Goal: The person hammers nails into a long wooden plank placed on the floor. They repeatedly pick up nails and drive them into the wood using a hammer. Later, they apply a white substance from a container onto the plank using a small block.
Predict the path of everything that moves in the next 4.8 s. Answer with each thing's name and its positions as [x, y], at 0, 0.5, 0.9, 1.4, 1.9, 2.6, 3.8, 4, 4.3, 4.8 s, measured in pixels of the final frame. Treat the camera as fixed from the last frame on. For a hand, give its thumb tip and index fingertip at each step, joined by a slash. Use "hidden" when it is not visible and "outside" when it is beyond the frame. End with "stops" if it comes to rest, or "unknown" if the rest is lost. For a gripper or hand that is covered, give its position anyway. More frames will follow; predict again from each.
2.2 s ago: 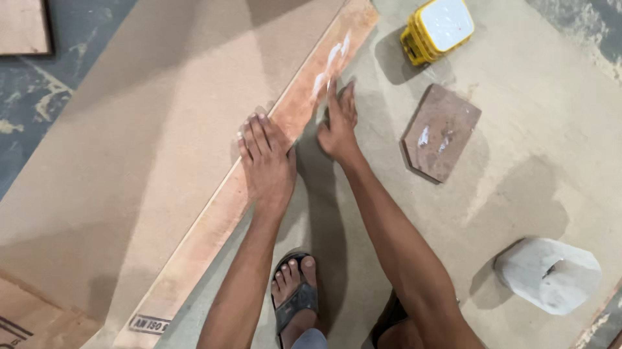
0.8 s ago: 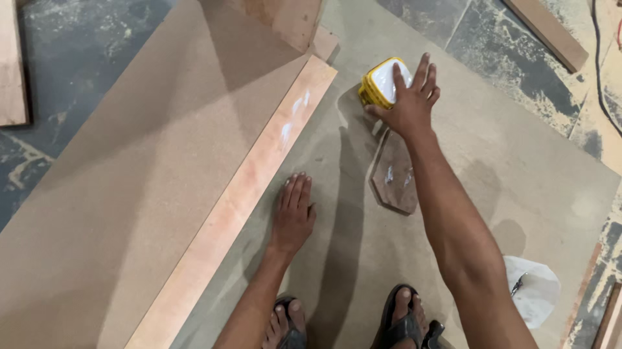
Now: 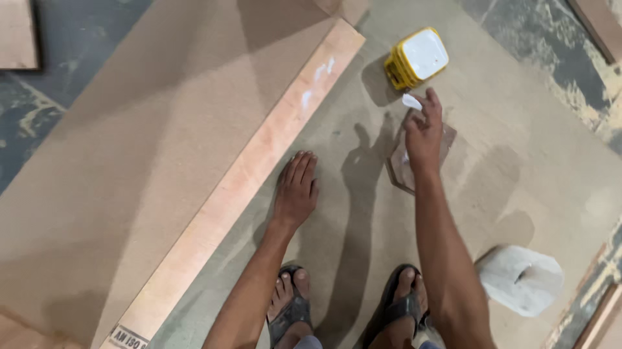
left hand: [315, 183]/[313, 159] [285, 170]/[273, 148] [275, 174]/[270, 151] [276, 180]/[267, 158] [276, 187]/[259, 163] [292, 185]/[283, 165] [309, 174]/[306, 154] stops
right hand: [406, 125]/[410, 96] [341, 56]/[337, 25] [332, 55]/[340, 32] [311, 90]/[327, 66] [290, 124]/[307, 95] [372, 74]/[404, 32] [354, 78]/[364, 46] [349, 59]/[355, 25] [355, 54]/[364, 24] [344, 79]/[348, 49]

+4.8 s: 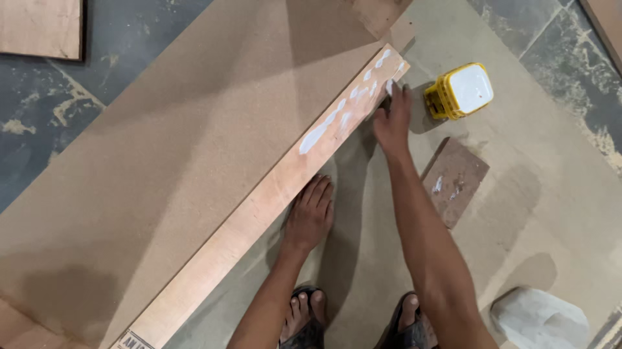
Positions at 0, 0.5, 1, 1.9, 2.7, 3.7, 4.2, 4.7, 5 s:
left hand: [331, 202]/[331, 185] [318, 222]/[320, 205] [306, 227]/[308, 207] [314, 223]/[311, 200] [324, 218]/[323, 194] [332, 215]/[331, 193] [331, 216]/[330, 194] [331, 220]/[327, 194] [334, 223]/[331, 202]
right hand: [384, 112]/[395, 83] [359, 148]/[373, 113] [320, 188]/[340, 151] [367, 150]/[373, 111] [434, 134]/[474, 108] [400, 118]/[412, 87] [379, 111]/[393, 86] [331, 164]/[345, 128] [313, 195]/[316, 153]

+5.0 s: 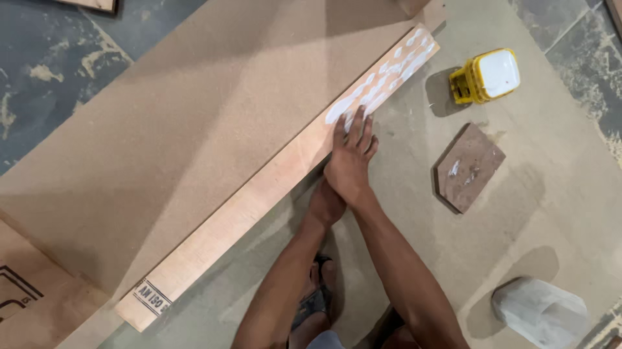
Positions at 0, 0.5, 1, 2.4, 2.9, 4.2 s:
long wooden plank with black stamp: [285, 172] [282, 163] [317, 133] [349, 123] stops
left hand: [352, 188]/[350, 168] [271, 204]/[252, 166] [312, 168]/[295, 132] [364, 192]/[367, 172] [334, 203]/[336, 183] [328, 215]/[329, 194]
right hand: [336, 157]/[344, 115] [450, 114]/[492, 81] [456, 105]/[497, 73] [499, 110]/[535, 75] [389, 91]/[407, 66] [299, 170]/[324, 135]

